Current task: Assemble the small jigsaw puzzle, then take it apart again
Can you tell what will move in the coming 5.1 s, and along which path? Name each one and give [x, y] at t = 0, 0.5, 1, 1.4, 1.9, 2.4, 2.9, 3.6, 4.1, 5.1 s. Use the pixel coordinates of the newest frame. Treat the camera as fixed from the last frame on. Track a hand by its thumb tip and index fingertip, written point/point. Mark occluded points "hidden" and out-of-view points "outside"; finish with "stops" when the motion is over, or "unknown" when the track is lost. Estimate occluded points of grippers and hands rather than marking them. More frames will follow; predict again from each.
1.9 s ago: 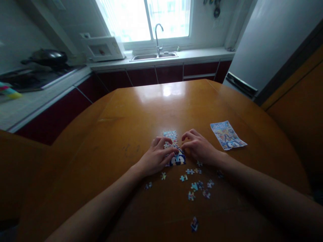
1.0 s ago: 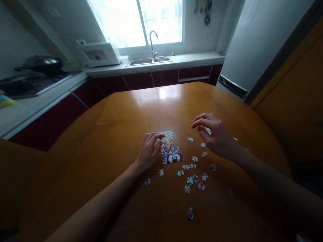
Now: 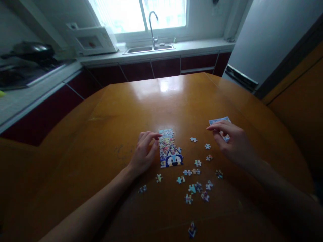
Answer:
right hand: [213, 133]/[207, 132] [211, 135]/[206, 134] [212, 134]/[207, 133] [213, 134]/[208, 134] [211, 142]/[207, 144] [207, 147]/[207, 148] [213, 149]/[212, 152] [202, 160]/[198, 165] [198, 159]/[200, 160] [200, 168]/[202, 174]

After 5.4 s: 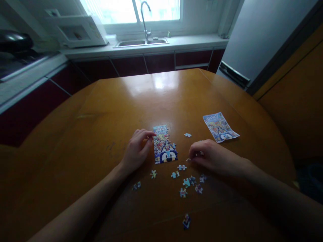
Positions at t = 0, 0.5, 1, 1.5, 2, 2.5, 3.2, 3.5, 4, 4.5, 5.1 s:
yellow-green jigsaw piece: [153, 174] [153, 174] [153, 174] [153, 174] [153, 174] [153, 174] [152, 177] [154, 177] [156, 166] [171, 141] [171, 141]
orange and blue jigsaw piece: [188, 159] [190, 158] [193, 164] stops
right hand: [195, 159]/[192, 163] [194, 157]/[192, 160] [199, 163]/[197, 167] [191, 153]/[189, 157] [159, 173]/[161, 179] [163, 173]/[161, 179] [157, 179]/[160, 181] [159, 176]/[160, 179] [163, 165]/[163, 168] [175, 142]/[174, 144] [175, 141]/[173, 143]

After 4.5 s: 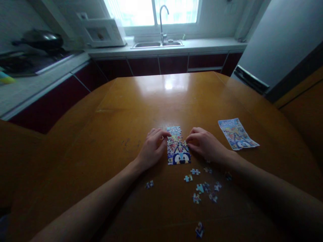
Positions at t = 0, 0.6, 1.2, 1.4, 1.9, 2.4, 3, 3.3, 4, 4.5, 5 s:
left hand: [167, 138]/[171, 138] [167, 138]/[171, 138] [169, 141]/[174, 142] [169, 140]/[174, 141] [169, 141]/[175, 142] [176, 147]/[182, 143] [176, 148]/[182, 143] [176, 148]/[182, 143] [172, 142]/[176, 136] stops
right hand: [189, 144]/[187, 146] [188, 143]/[186, 145] [187, 144]/[186, 145] [187, 144]/[187, 145] [189, 140]/[189, 142] [187, 136]/[184, 137] [185, 136]/[185, 138] [185, 136]/[182, 138] [189, 128]/[187, 129] [210, 197]/[204, 200] [199, 201]/[193, 205]

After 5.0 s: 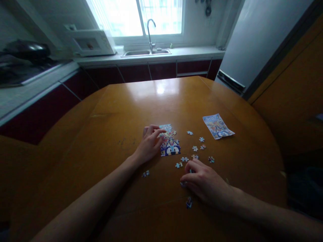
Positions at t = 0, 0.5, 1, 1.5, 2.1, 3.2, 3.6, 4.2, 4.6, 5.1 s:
pale multicoloured jigsaw piece: [183, 183] [183, 181] [182, 176] [177, 135] [175, 138] stops
left hand: [162, 137]/[166, 133] [163, 137]/[166, 133] [164, 137]/[167, 134] [166, 142]/[170, 139] [166, 141]/[170, 139] [166, 141]/[169, 138] [166, 143]/[170, 140] [165, 142]/[170, 139] stops
right hand: [187, 182]/[184, 186] [189, 182]/[189, 186] [186, 177]/[186, 180] [179, 134]/[179, 134] [178, 138]/[178, 139] [180, 131]/[177, 131] [180, 136]/[176, 139] [179, 135]/[176, 138] [181, 134]/[177, 137] [178, 136]/[175, 139]

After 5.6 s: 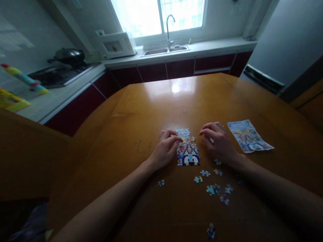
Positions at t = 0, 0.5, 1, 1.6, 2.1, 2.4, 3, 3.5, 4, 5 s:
orange and blue jigsaw piece: [218, 172] [218, 172] [218, 172] [218, 172] [216, 166] [200, 141] [194, 141] stops
right hand: [205, 137]/[199, 137] [214, 126]/[208, 127] [216, 123]/[210, 124] [225, 171]/[223, 172] [218, 168]/[219, 168] [202, 142]/[203, 143] [195, 141]/[195, 142] [200, 141]/[194, 144] stops

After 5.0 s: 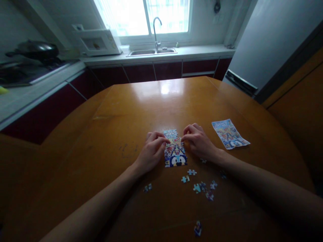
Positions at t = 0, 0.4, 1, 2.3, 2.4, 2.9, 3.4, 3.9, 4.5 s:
light blue jigsaw piece: [192, 172] [192, 172] [192, 172] [193, 170] [193, 170] [192, 167] [189, 145] [180, 136] [179, 136]
right hand: [186, 139]/[182, 145] [185, 140]/[180, 146] [187, 139]/[184, 144] [193, 172]/[192, 170] [193, 174]/[192, 169] [195, 168]/[197, 167] [191, 147]/[192, 147] [181, 137]/[181, 137] [182, 137]/[178, 140]

